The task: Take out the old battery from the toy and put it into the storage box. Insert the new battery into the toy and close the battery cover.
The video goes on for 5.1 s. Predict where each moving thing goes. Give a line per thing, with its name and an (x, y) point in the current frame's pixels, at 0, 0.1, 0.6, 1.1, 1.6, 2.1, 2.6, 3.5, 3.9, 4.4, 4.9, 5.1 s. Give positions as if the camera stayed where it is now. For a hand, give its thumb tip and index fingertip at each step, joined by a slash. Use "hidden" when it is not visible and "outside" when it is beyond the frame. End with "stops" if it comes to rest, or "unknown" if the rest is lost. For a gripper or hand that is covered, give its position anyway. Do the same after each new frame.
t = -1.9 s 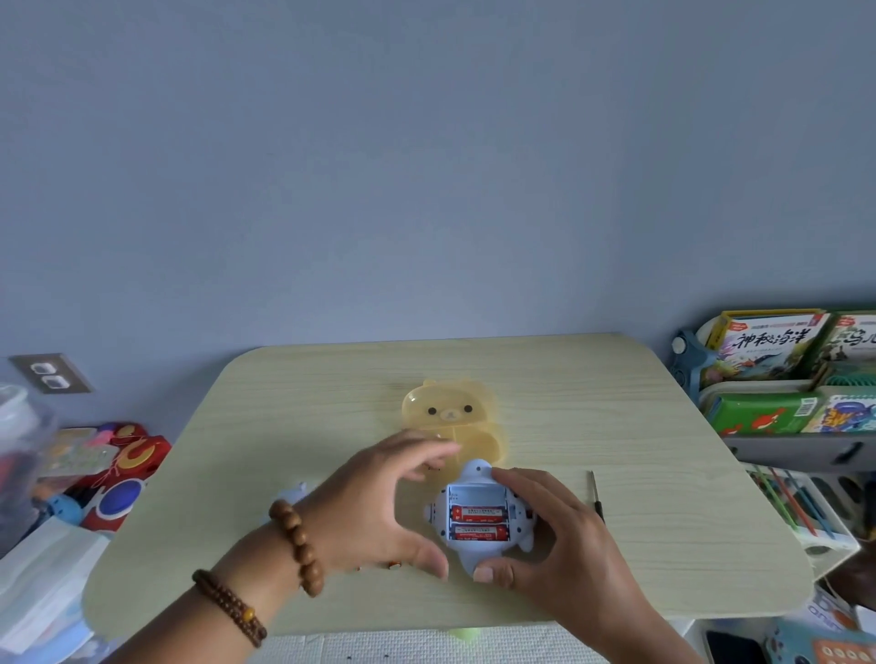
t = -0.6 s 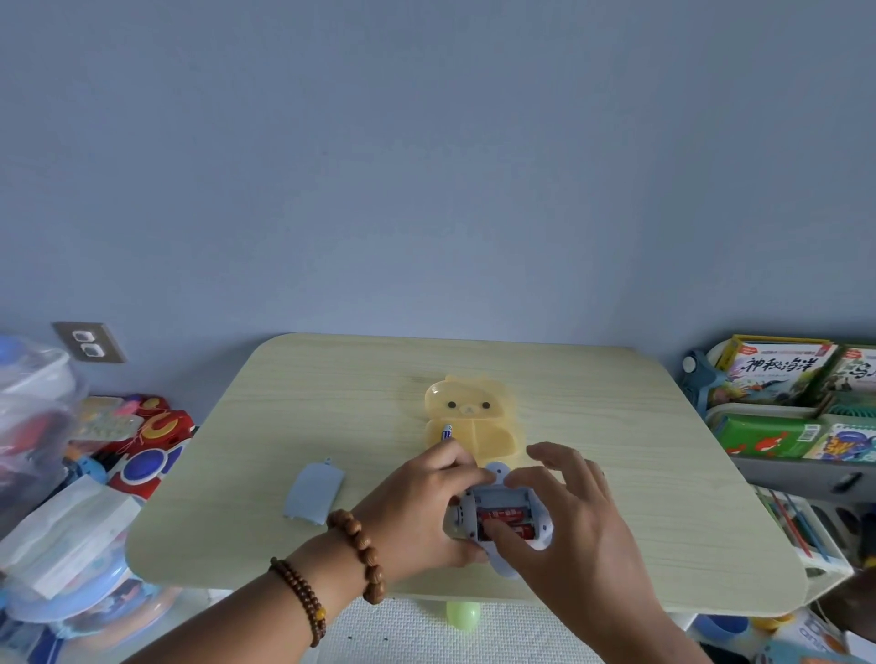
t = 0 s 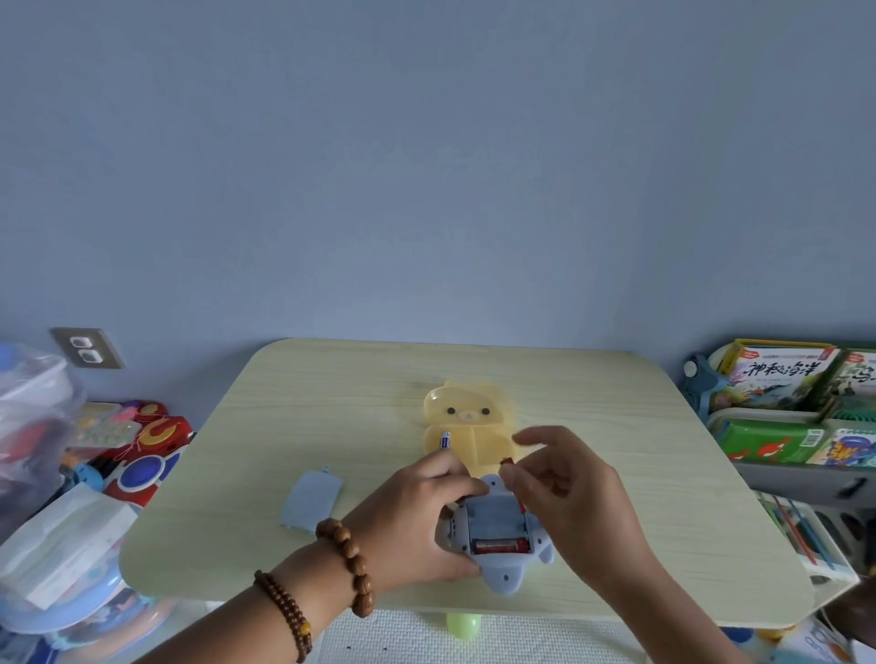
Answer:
light blue toy: (498, 530) (497, 531) (494, 533) (485, 530) (494, 528) (514, 528) (517, 528) (499, 537) (492, 530) stops
red battery: (513, 479) (523, 471) (466, 426) (465, 449) stops
red battery: (500, 546) (500, 546) (500, 546) (500, 546) (509, 548) hidden hidden (479, 478) (447, 432) (443, 443) stops
left hand: (488, 565)/(492, 477) (487, 567)/(492, 478) (482, 565)/(490, 481) (474, 565)/(480, 478) (504, 550)/(487, 484) (518, 537)/(491, 495) (518, 535)/(485, 478) (500, 484)/(484, 482) (466, 454)/(455, 415) (444, 459)/(459, 416) (426, 466)/(436, 426) (401, 545)/(412, 469)
right hand: (507, 470)/(509, 451) (513, 454)/(510, 433) (447, 449)/(459, 407) (479, 456)/(485, 410) (498, 590)/(501, 493) (494, 586)/(504, 488) (498, 588)/(506, 487) (496, 586)/(505, 487) (497, 583)/(506, 491) (497, 577)/(505, 487) (499, 581)/(505, 490) (498, 586)/(504, 491)

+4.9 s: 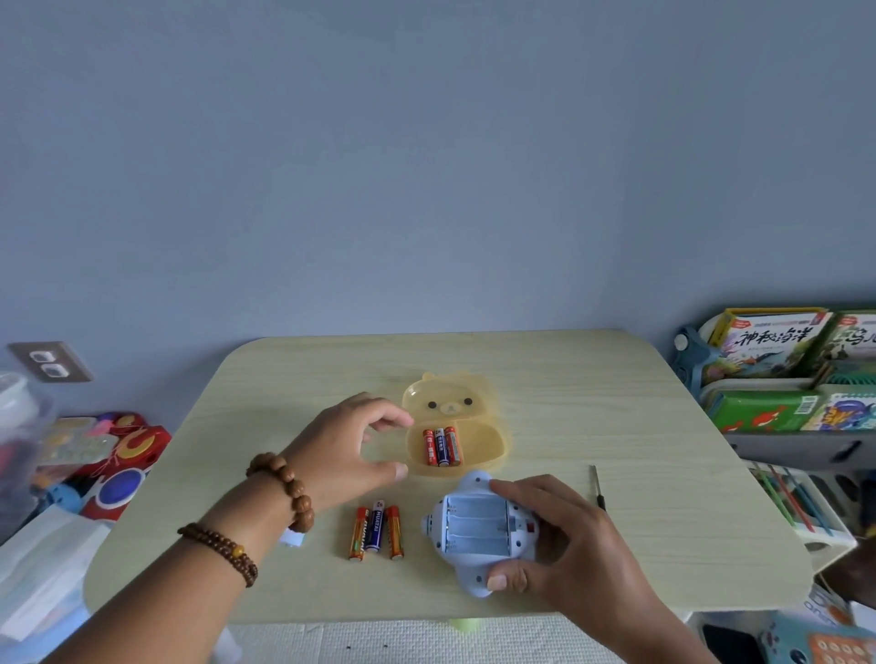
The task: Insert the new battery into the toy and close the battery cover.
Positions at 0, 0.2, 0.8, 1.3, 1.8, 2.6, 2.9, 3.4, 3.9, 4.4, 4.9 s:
orange battery: (359, 533) (359, 533) (361, 500) (457, 480) (469, 498) (491, 510) (473, 519) (467, 512) stops
blue battery: (375, 527) (375, 527) (375, 527) hidden hidden hidden hidden hidden hidden (375, 533) (388, 495)
left hand: (407, 467)/(416, 424) (383, 554)/(392, 470) (373, 521)/(377, 503) (459, 492)/(481, 464) (477, 509)/(492, 488) (493, 517)/(495, 509) (496, 553)/(491, 484) (490, 589)/(484, 481) (474, 591)/(473, 478) (382, 563)/(395, 477) (401, 531)/(403, 484)
right hand: (487, 586)/(491, 487) (486, 591)/(489, 487) (483, 591)/(492, 488) (483, 589)/(490, 488) (478, 588)/(485, 488) (481, 584)/(485, 489) (488, 582)/(493, 487) (483, 499)/(488, 502) (481, 581)/(482, 497) stops

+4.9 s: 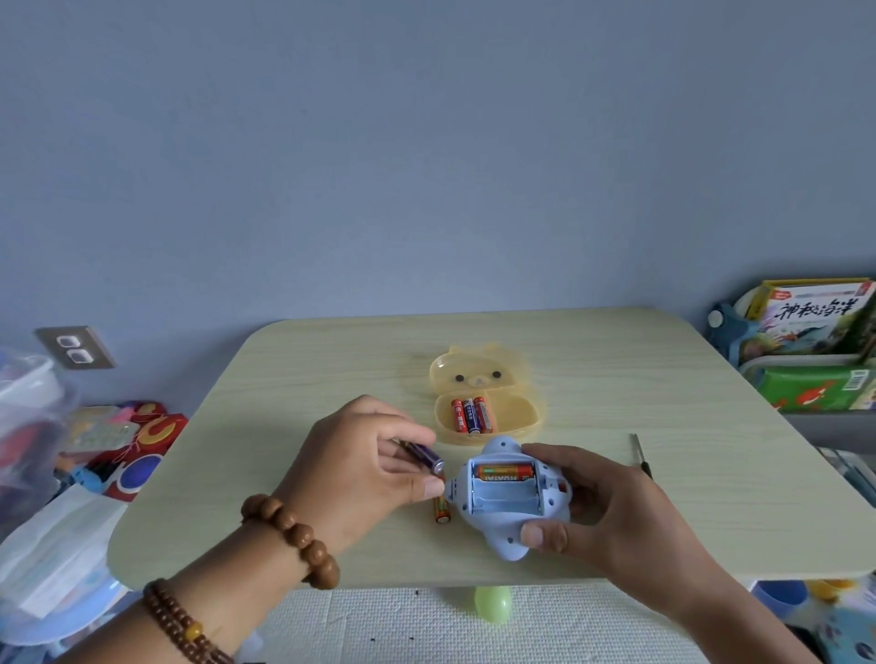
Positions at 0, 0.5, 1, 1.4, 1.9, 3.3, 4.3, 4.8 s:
light blue toy: (508, 494) (511, 494) (513, 497) (514, 496) (511, 498) (506, 497) (514, 500) (528, 506)
blue battery: (422, 455) (490, 475) (508, 482) (513, 481) (512, 487) stops
orange battery: (441, 508) (441, 508) (441, 508) (441, 508) (441, 508) (441, 508) (498, 482) (511, 492)
left hand: (437, 490)/(438, 441) (497, 487)/(490, 461) (522, 493)/(501, 472) (525, 489)/(503, 467) (499, 486)/(477, 457) (450, 492)/(445, 434) (517, 494)/(528, 474) (535, 505)/(549, 491)

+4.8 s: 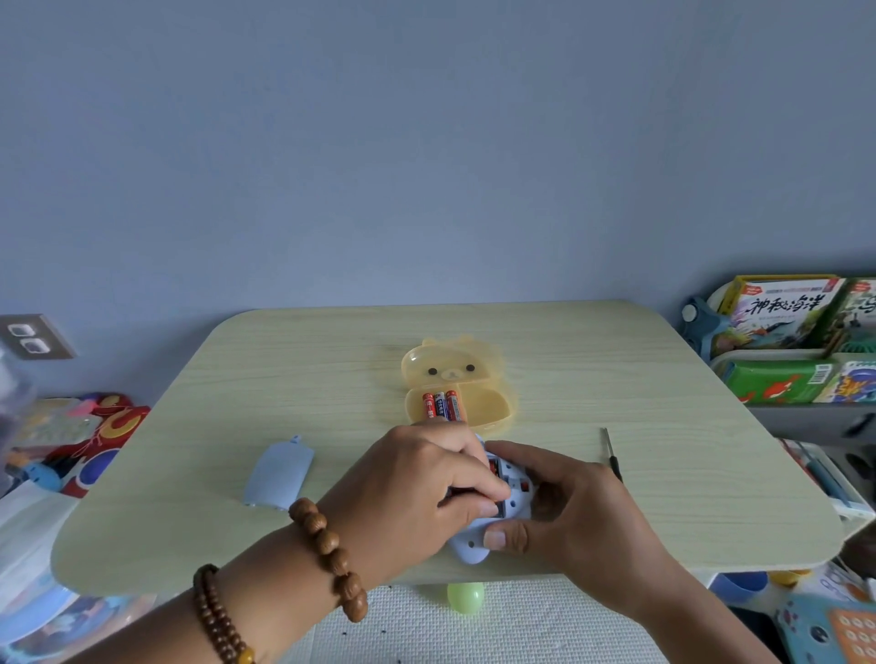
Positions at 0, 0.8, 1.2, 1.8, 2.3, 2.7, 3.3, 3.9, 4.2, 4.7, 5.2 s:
light blue toy: (494, 502) (499, 496) (475, 489) (476, 490) (476, 490) (476, 490) (470, 491) (470, 490) (478, 487) (482, 492) (480, 498)
light blue battery cover: (278, 474) (278, 474) (278, 474) (278, 474) (278, 474) (278, 474) (306, 452) (358, 417) (452, 449) (461, 482) (460, 477)
orange battery: (472, 490) (493, 505) (465, 500) (468, 504) (468, 504) (468, 504) (468, 504) (468, 504) hidden hidden hidden
left hand: (499, 502)/(513, 487) (494, 491)/(500, 495) (489, 526)/(486, 434) (496, 529)/(484, 434) (495, 526)/(486, 436) (495, 520)/(487, 429) (350, 449)/(298, 423) (400, 453)/(377, 377) (483, 501)/(476, 395) (481, 549)/(494, 444) (478, 548)/(489, 441)
right hand: (486, 543)/(486, 450) (479, 545)/(484, 445) (488, 497)/(482, 447) (498, 486)/(482, 451) (490, 487)/(479, 443) (491, 485)/(483, 433) (484, 489)/(484, 443) (489, 487)/(485, 438) (493, 492)/(485, 429) (479, 514)/(476, 433) (481, 522)/(472, 434)

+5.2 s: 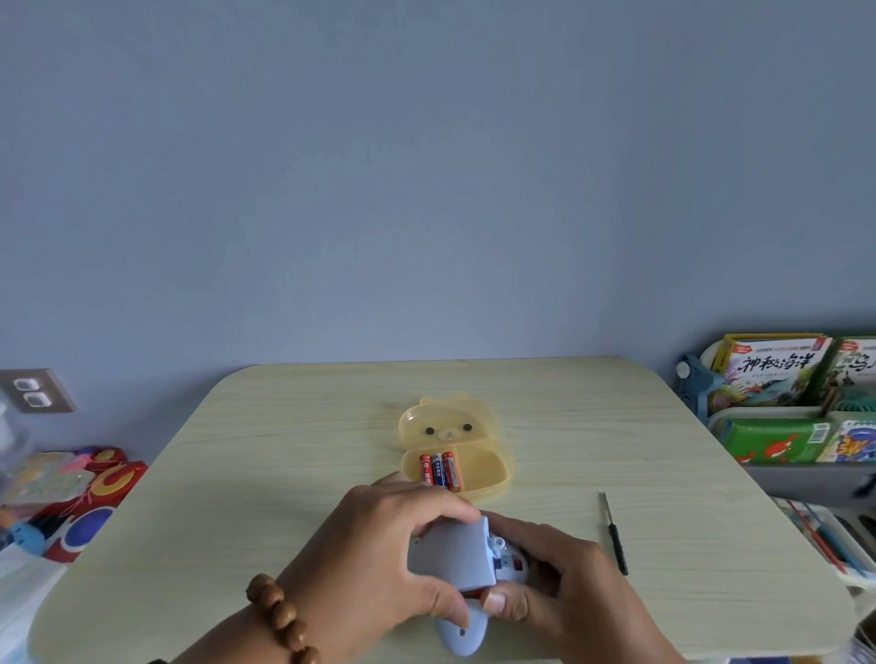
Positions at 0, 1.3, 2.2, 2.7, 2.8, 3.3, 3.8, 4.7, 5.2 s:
left hand: (472, 631)/(483, 512) (471, 608)/(484, 510) (469, 602)/(479, 511) (465, 605)/(479, 518) (468, 604)/(479, 517) (469, 610)/(483, 525) (469, 611)/(480, 532) (471, 597)/(487, 525) (470, 593)/(484, 516)
right hand: (474, 603)/(466, 505) (484, 562)/(463, 514) (486, 526)/(453, 518) (481, 536)/(457, 507) (477, 529)/(458, 506) (480, 545)/(462, 519) (489, 540)/(466, 519) (485, 525)/(471, 501) (482, 528)/(472, 503)

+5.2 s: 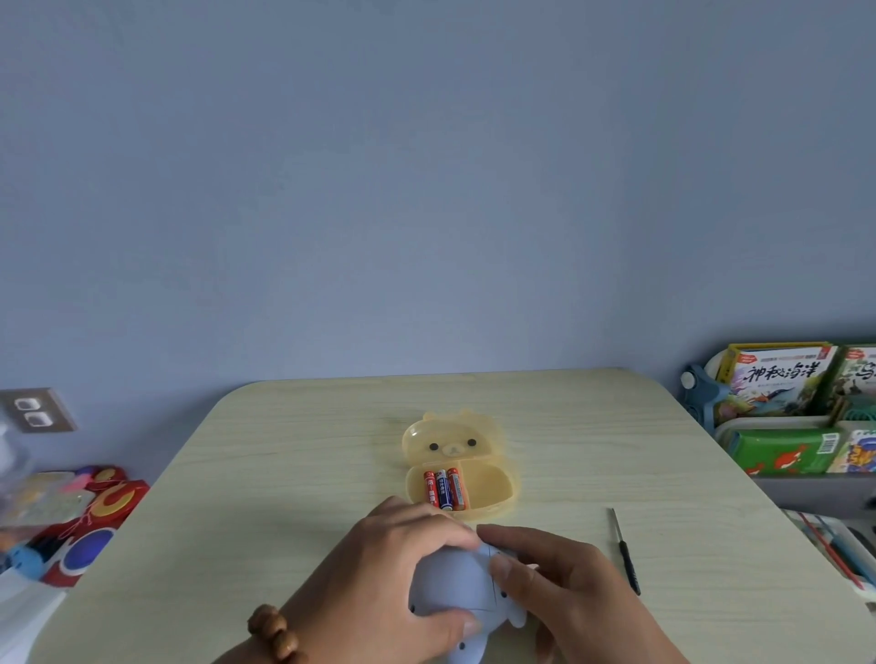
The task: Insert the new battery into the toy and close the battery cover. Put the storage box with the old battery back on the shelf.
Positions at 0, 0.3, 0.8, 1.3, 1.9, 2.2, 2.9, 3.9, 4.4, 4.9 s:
light blue toy: (465, 593) (466, 590) (429, 585) (281, 529) stops
light blue battery cover: (454, 582) (456, 580) (417, 572) (267, 521) stops
yellow bear storage box: (458, 465) (458, 465) (458, 465) (466, 483) (467, 492) (471, 508) (476, 508) (479, 559) stops
left hand: (478, 620)/(491, 538) (474, 614)/(484, 535) (427, 606)/(440, 530) (280, 555)/(299, 493) (304, 518)/(311, 459) (458, 606)/(456, 540) (451, 588)/(436, 568) (471, 608)/(460, 520) (474, 625)/(455, 520) (463, 632)/(455, 516)
right hand: (489, 550)/(478, 524) (525, 472)/(526, 457) (481, 522)/(478, 479) (503, 540)/(509, 528) (502, 561)/(511, 552) (511, 584)/(520, 568) (507, 449)/(503, 442) (503, 589)/(490, 525) (503, 590)/(479, 519) (619, 599)/(623, 590)

